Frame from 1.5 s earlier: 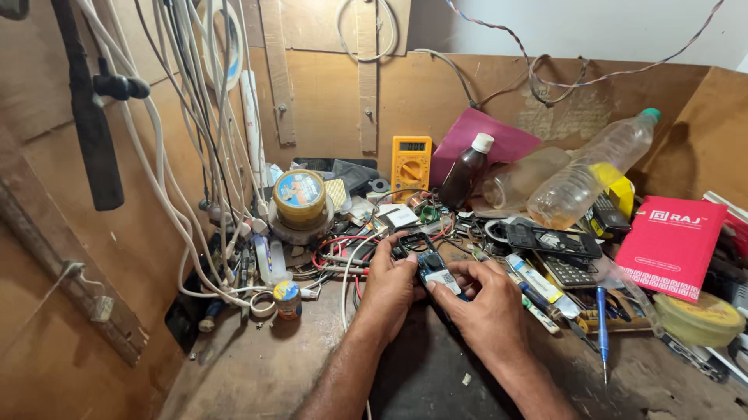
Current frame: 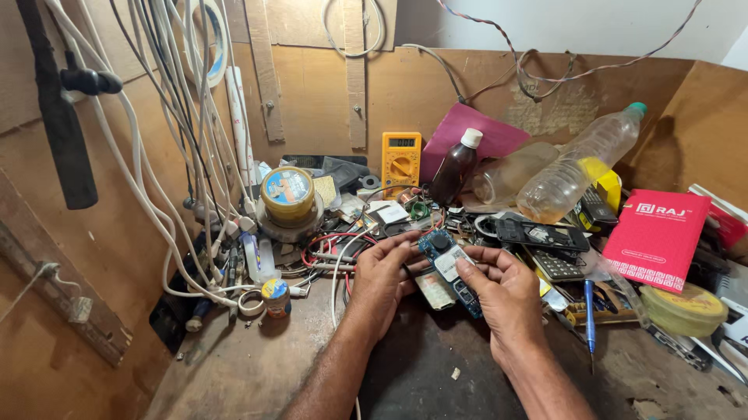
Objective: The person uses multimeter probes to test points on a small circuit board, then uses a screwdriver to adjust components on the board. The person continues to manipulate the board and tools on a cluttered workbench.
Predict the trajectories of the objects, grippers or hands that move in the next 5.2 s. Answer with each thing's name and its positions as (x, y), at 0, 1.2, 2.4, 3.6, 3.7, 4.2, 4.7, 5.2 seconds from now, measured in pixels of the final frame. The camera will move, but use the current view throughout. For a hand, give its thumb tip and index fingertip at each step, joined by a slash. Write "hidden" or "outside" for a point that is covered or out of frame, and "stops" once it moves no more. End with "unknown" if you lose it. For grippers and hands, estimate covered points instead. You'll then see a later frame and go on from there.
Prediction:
blue phone circuit board: (453, 270) (451, 263) (428, 263) (424, 259) (423, 259) (420, 259) (422, 269) (413, 262)
black phone housing with keypad: (431, 283) (430, 290) (422, 283) (420, 274) (419, 274) (418, 268) (421, 272) (413, 266)
left hand: (409, 243)/(420, 233) (403, 242)/(415, 234) (396, 247)/(406, 231) (395, 249)/(409, 233) (396, 248)/(409, 232) (389, 242)/(406, 229) (409, 250)/(400, 228) (403, 248)/(391, 222)
right hand: (459, 263)/(463, 251) (437, 274)/(464, 259) (417, 277)/(438, 259) (412, 272)/(429, 258) (410, 273)/(430, 258) (404, 277)/(438, 255) (460, 249)/(455, 252) (445, 278)/(436, 275)

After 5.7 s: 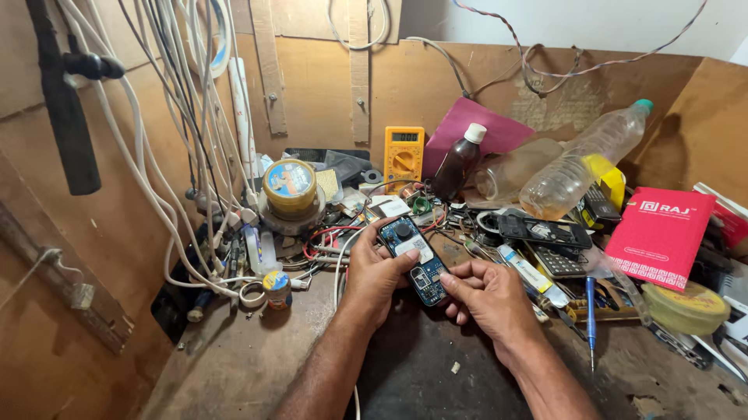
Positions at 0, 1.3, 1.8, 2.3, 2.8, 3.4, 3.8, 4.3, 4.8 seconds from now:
blue phone circuit board: (416, 259) (425, 260) (427, 267) (428, 271) (419, 259) (410, 268) (410, 260) (412, 254) (418, 258)
black phone housing with keypad: (416, 262) (425, 263) (427, 270) (428, 275) (419, 262) (410, 272) (410, 263) (412, 258) (418, 261)
left hand: (415, 251)/(397, 218) (418, 253)/(409, 214) (422, 258)/(419, 220) (423, 255)/(418, 224) (412, 248)/(396, 220) (423, 252)/(409, 236) (409, 246)/(394, 228) (415, 243)/(398, 224) (419, 247)/(408, 227)
right hand: (441, 277)/(440, 281) (451, 260)/(445, 268) (438, 261)/(438, 274) (437, 262)/(435, 269) (444, 265)/(437, 269) (432, 279)/(432, 279) (444, 268)/(435, 270) (441, 274)/(443, 256) (451, 260)/(451, 262)

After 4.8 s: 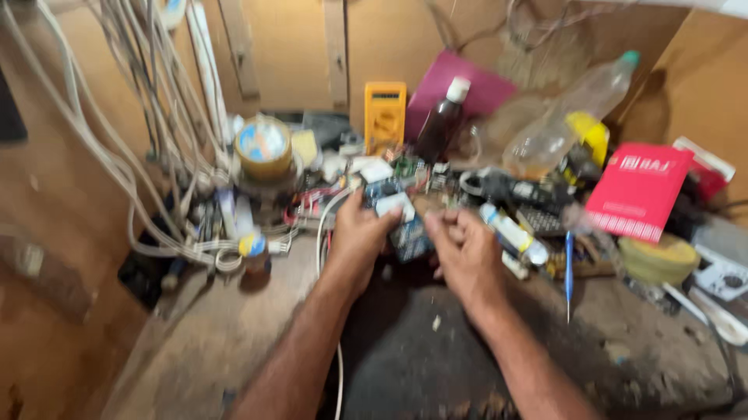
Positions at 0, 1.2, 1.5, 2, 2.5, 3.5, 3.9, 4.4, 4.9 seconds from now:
left hand: (399, 206)/(388, 187) (408, 222)/(402, 189) (412, 218)/(406, 197) (407, 224)/(398, 193) (398, 213)/(400, 194) (395, 206)/(392, 197) (394, 207)/(386, 189) (397, 208)/(391, 181) (398, 215)/(392, 179)
right hand: (431, 218)/(432, 220) (425, 227)/(425, 221) (426, 226)/(426, 220) (422, 232)/(423, 219) (418, 235)/(418, 228) (423, 226)/(423, 226) (417, 235)/(418, 225) (422, 233)/(429, 216) (416, 235)/(424, 217)

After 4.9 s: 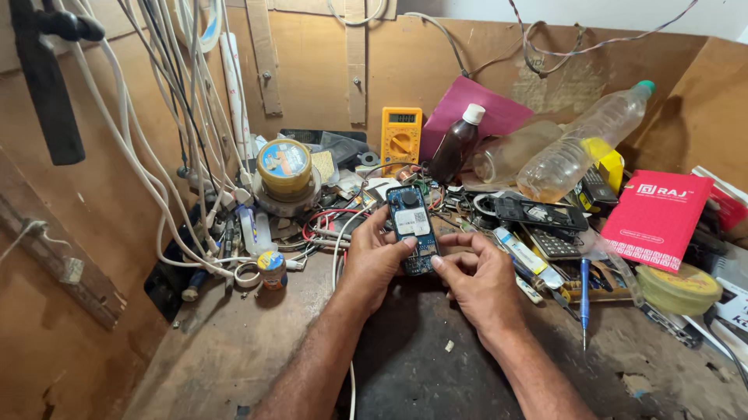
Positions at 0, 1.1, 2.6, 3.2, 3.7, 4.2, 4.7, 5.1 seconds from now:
blue phone circuit board: (413, 229) (426, 244) (422, 240) (424, 241) (449, 236) (450, 251) stops
black phone housing with keypad: (413, 232) (426, 248) (422, 243) (424, 245) (449, 239) (450, 255) stops
left hand: (415, 241)/(410, 204) (421, 238)/(418, 217) (414, 231)/(415, 210) (413, 225)/(414, 210) (452, 274)/(436, 217) (433, 279)/(428, 230) (436, 279)/(428, 227) (431, 278)/(424, 233)
right hand: (433, 261)/(441, 244) (435, 240)/(430, 236) (442, 235)/(433, 233) (433, 247)/(435, 252) (457, 237)/(455, 250) (530, 265)/(526, 262) outside outside

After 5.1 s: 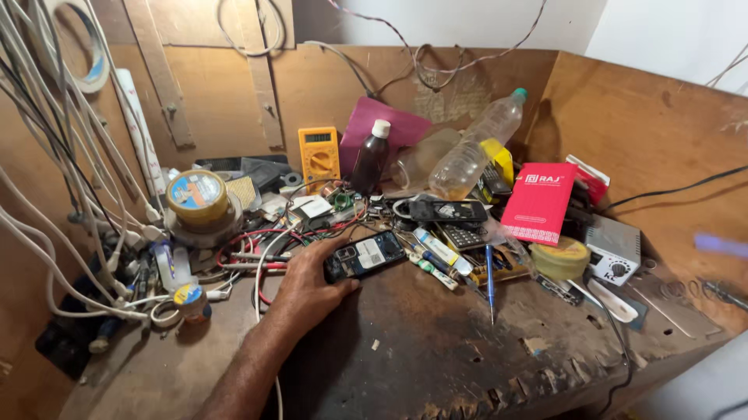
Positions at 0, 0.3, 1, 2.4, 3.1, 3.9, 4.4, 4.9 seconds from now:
blue phone circuit board: (366, 255) (367, 255) (363, 259) (363, 259) (367, 262) (328, 293) (355, 288) (345, 263)
black phone housing with keypad: (367, 259) (368, 258) (365, 262) (365, 262) (368, 265) (328, 297) (357, 291) (347, 265)
purple soldering iron: (722, 245) (550, 225) (427, 267) (466, 253) (465, 264) (463, 266) (438, 268) (406, 242)
left hand: (354, 284)/(344, 241) (346, 273)/(338, 244) (425, 259)/(430, 274) (376, 278)/(371, 263) (345, 273)/(333, 255) (361, 237)/(349, 236) (358, 305)/(338, 259) (358, 275)/(333, 247)
right hand: (697, 253)/(698, 237) (574, 244)/(571, 222) (442, 295)/(441, 266) (479, 238)/(449, 236) (455, 251)/(445, 242) (449, 251)/(436, 246) (410, 258)/(407, 253) (381, 237)/(382, 238)

